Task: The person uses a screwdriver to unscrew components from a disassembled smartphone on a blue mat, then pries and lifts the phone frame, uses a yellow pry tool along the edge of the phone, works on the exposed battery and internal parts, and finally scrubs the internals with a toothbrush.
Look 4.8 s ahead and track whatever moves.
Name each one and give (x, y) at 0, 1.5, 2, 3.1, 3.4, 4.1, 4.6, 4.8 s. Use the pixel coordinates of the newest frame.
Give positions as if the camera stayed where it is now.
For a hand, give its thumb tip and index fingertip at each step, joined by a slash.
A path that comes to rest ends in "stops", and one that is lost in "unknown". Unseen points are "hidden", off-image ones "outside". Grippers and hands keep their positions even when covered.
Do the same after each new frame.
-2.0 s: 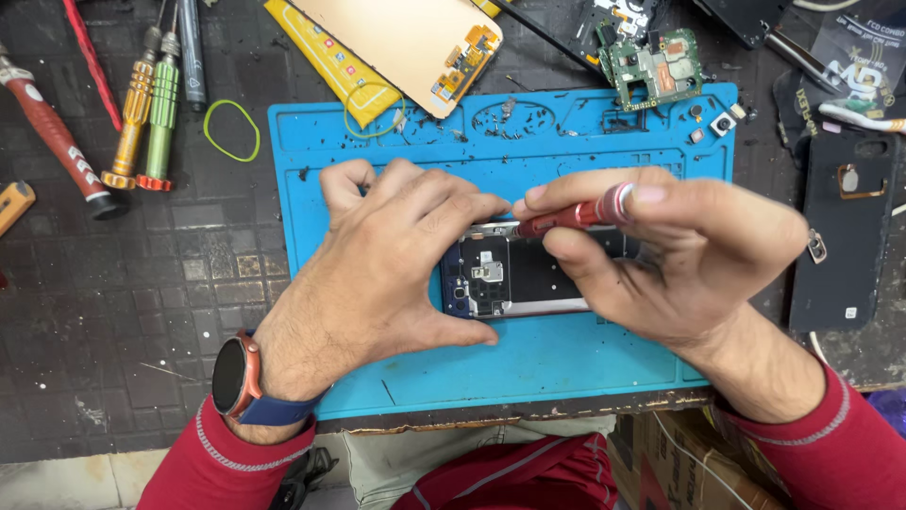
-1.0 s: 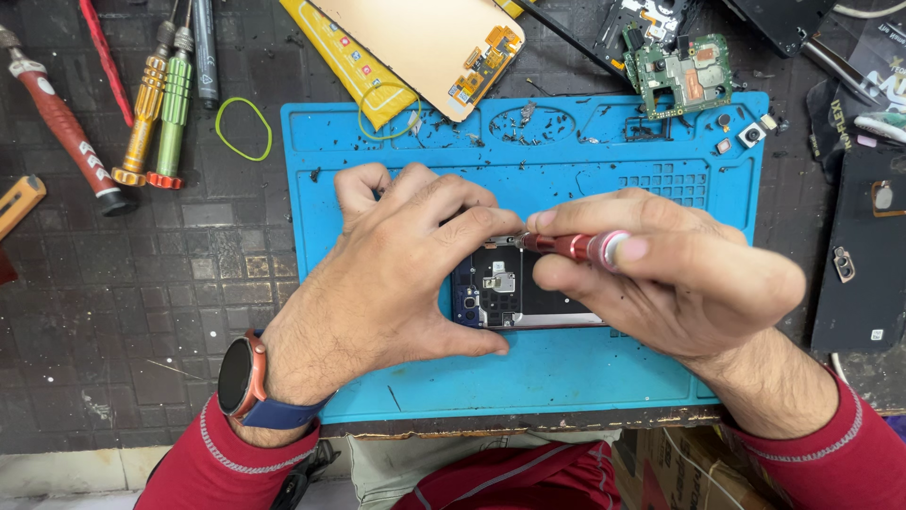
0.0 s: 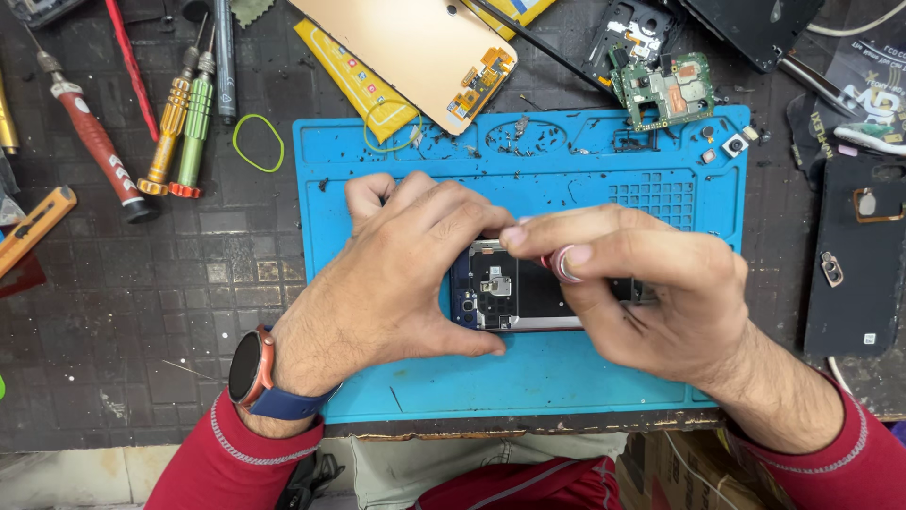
red precision screwdriver with silver cap: (552, 259) (549, 258) (591, 256) (515, 293) (493, 314) (489, 311) (486, 307) (507, 284)
left hand: (492, 354)/(502, 235) (486, 369)/(500, 234) (487, 264)/(479, 246) (451, 261)/(440, 246) (451, 259)/(440, 245) (462, 257)/(451, 242) stops
right hand: (554, 259)/(572, 246) (535, 265)/(567, 251) (594, 246)/(686, 232) (502, 311)/(554, 310) (486, 322)/(502, 315) (481, 315)/(493, 312) (482, 319)/(505, 317) (498, 295)/(516, 278)

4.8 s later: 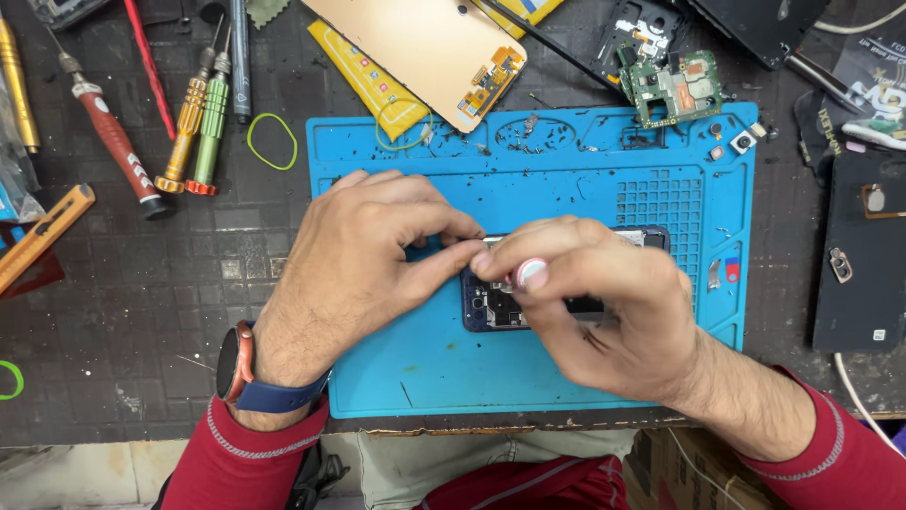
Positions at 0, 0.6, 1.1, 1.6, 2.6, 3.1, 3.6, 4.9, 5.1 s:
red precision screwdriver with silver cap: (521, 275) (504, 285) (501, 289) (548, 275) (526, 250) (502, 252) (488, 267) (498, 262) (505, 252)
left hand: (471, 258)/(461, 243) (469, 259)/(467, 243) (465, 266)/(469, 249) (462, 272)/(464, 258) (457, 249)/(449, 234) (463, 248)/(458, 235) (455, 242)/(454, 235) (457, 248)/(456, 236) (463, 248)/(458, 230)
right hand: (511, 287)/(531, 268) (495, 291)/(515, 277) (489, 319)/(525, 293) (548, 278)/(605, 259) (528, 256)/(580, 229) (490, 262)/(530, 241) (497, 281)/(504, 269) (495, 273)/(517, 266) (508, 273)/(535, 256)

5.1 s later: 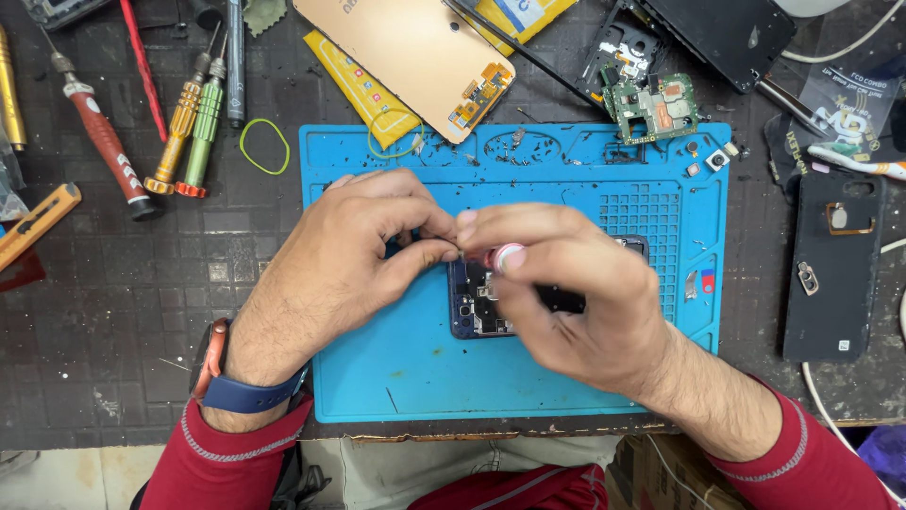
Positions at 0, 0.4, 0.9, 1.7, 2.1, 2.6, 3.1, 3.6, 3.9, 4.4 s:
red precision screwdriver with silver cap: (490, 258) (501, 260) (519, 251) outside outside (882, 151) (517, 315) (510, 306) (507, 305) (483, 336)
left hand: (450, 254)/(445, 236) (445, 254)/(447, 239) (452, 259)/(447, 243) (690, 267)/(689, 252) (678, 251)/(699, 244) (624, 322)/(624, 242) (467, 361)/(504, 244) (468, 361)/(503, 243) (466, 363)/(503, 242) (462, 338)/(498, 243)
right hand: (493, 278)/(518, 261) (491, 276)/(524, 255) (506, 262)/(568, 226) (897, 156)/outside outside outside/(882, 150) (493, 330)/(527, 298) (494, 328)/(527, 294) (489, 326)/(518, 290) (480, 345)/(484, 346)

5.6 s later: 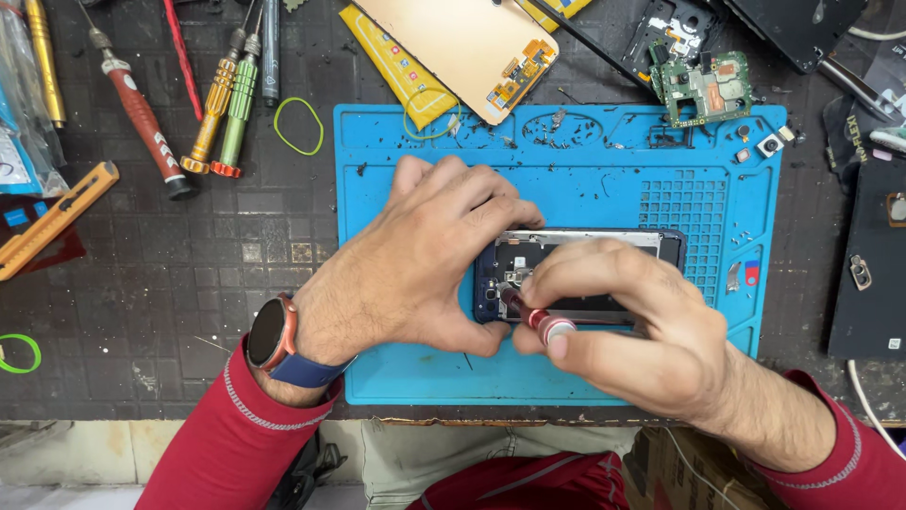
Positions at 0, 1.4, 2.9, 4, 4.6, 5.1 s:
red precision screwdriver with silver cap: (537, 319) (542, 297) (552, 317) (549, 363) stops
left hand: (490, 332)/(531, 225) (498, 331)/(533, 227) (487, 273)/(477, 255) (497, 274)/(487, 257) (497, 273)/(487, 256) (496, 293)/(493, 273)
right hand: (525, 328)/(545, 329) (532, 303)/(560, 297) (546, 328)/(574, 295) (540, 371)/(566, 375) (538, 371)/(560, 383) (542, 364)/(555, 373)

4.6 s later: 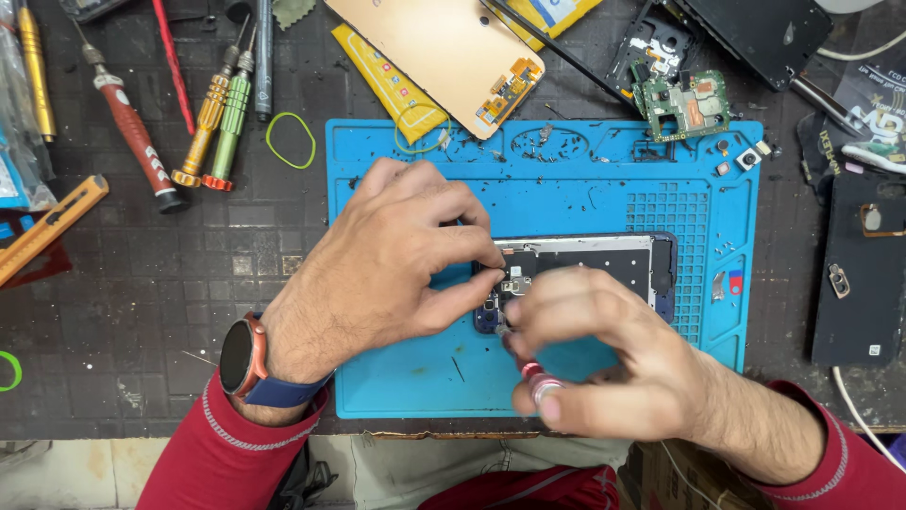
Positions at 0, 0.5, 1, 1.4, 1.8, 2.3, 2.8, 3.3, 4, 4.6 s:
red precision screwdriver with silver cap: (531, 371) (535, 369) (526, 357) (559, 320) (607, 294) (610, 301) (762, 263) (803, 254) (858, 241) (574, 335)
left hand: (487, 284)/(477, 267) (487, 304)/(483, 283) (485, 316)/(488, 300) (477, 318)/(485, 304) (483, 310)/(474, 303) (487, 299)/(484, 291) (520, 311)/(506, 305) (754, 281)/(751, 266) (621, 250)/(634, 238) (506, 259)/(546, 244)
right hand: (528, 380)/(549, 392) (532, 373)/(545, 382) (529, 378)/(548, 373) (561, 328)/(598, 283) (606, 291)/(678, 263) (594, 297)/(666, 276) (688, 267)/(769, 223) (899, 216)/outside (832, 243)/(852, 200) (557, 346)/(587, 314)

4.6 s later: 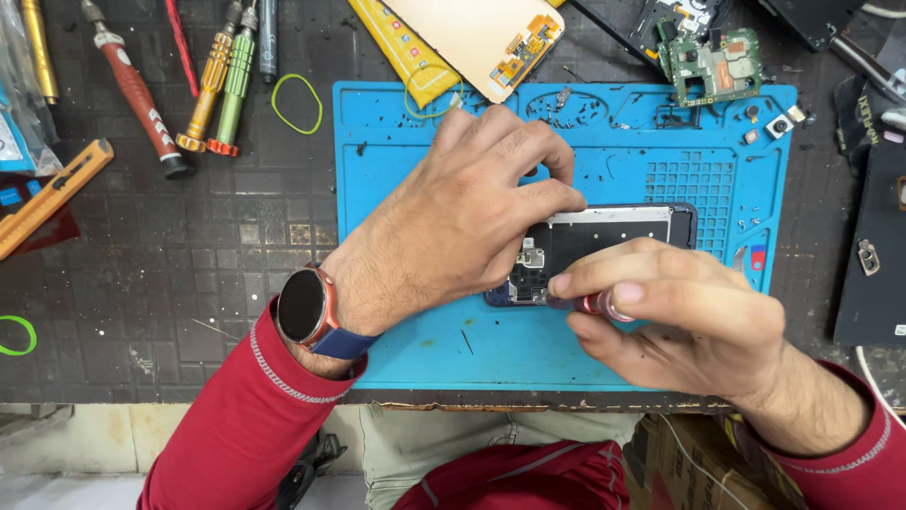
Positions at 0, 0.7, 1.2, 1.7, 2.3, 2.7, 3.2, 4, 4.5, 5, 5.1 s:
red precision screwdriver with silver cap: (590, 303) (576, 333) (575, 336) (569, 347) (579, 345) (587, 329) (585, 347) (574, 347) (645, 319) (692, 302) (636, 302)
left hand: (519, 226)/(562, 210) (504, 289)/(563, 207) (540, 316)/(583, 201) (549, 322)/(573, 203) (500, 325)/(572, 203) (518, 318)/(582, 202) (504, 325)/(583, 202) (503, 319)/(582, 204) (533, 303)/(523, 282) (520, 241)/(540, 229) (519, 232)/(528, 224)
right hand: (571, 316)/(606, 279) (570, 351)/(601, 343) (563, 353)/(583, 354) (572, 374)/(588, 368) (567, 349)/(593, 354) (583, 352)/(608, 348) (575, 378)/(608, 376) (573, 361)/(594, 366) (635, 354)/(694, 317) (666, 291)/(700, 262) (628, 300)/(665, 269)

